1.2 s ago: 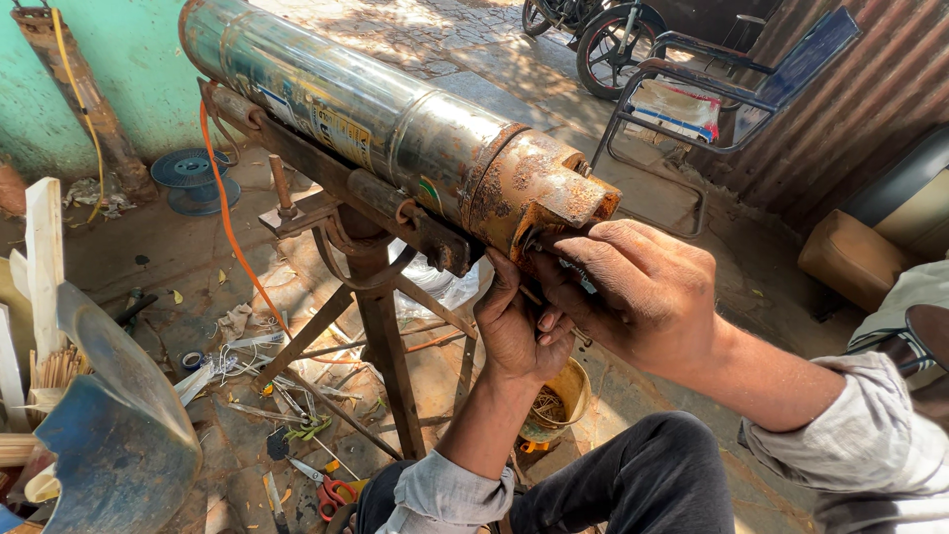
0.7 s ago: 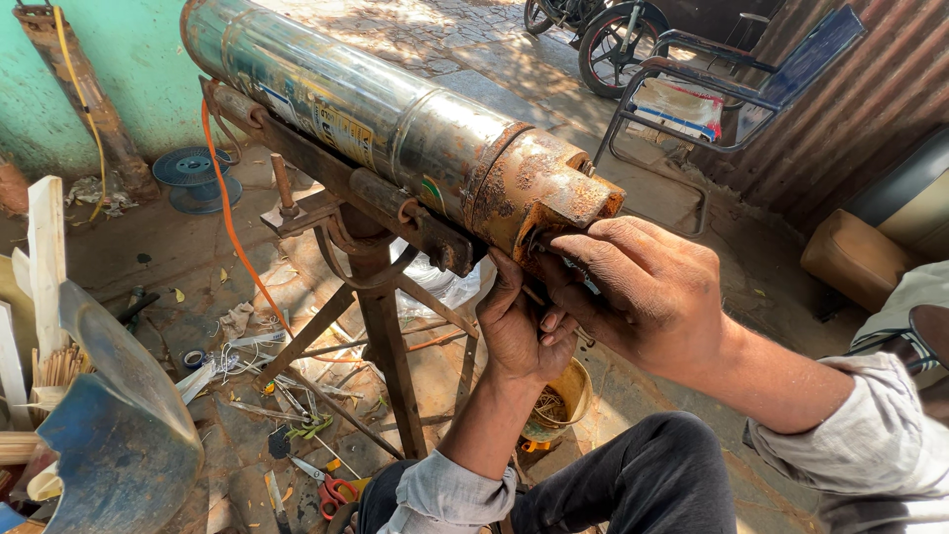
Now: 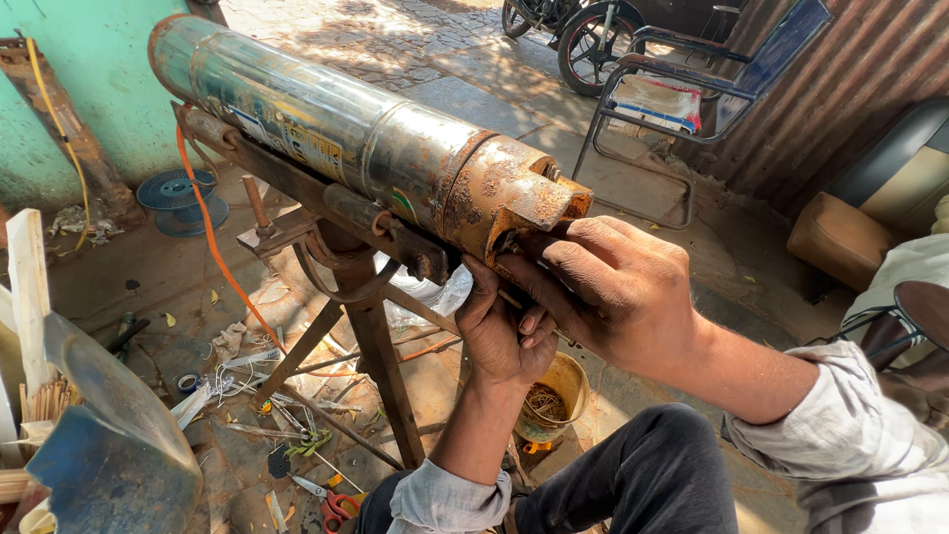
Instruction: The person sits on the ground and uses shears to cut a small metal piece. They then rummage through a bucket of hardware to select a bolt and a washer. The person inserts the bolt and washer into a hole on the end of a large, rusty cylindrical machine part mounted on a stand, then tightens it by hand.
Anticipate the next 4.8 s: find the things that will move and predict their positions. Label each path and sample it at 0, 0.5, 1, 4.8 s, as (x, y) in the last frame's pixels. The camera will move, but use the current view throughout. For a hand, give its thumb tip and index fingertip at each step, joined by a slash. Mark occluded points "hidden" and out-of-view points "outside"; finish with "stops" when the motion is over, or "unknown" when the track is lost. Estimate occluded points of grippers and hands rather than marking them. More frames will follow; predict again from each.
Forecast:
left hand: (471, 263)/(515, 255) (471, 263)/(515, 251) (477, 260)/(525, 252) (550, 241)/(583, 241)

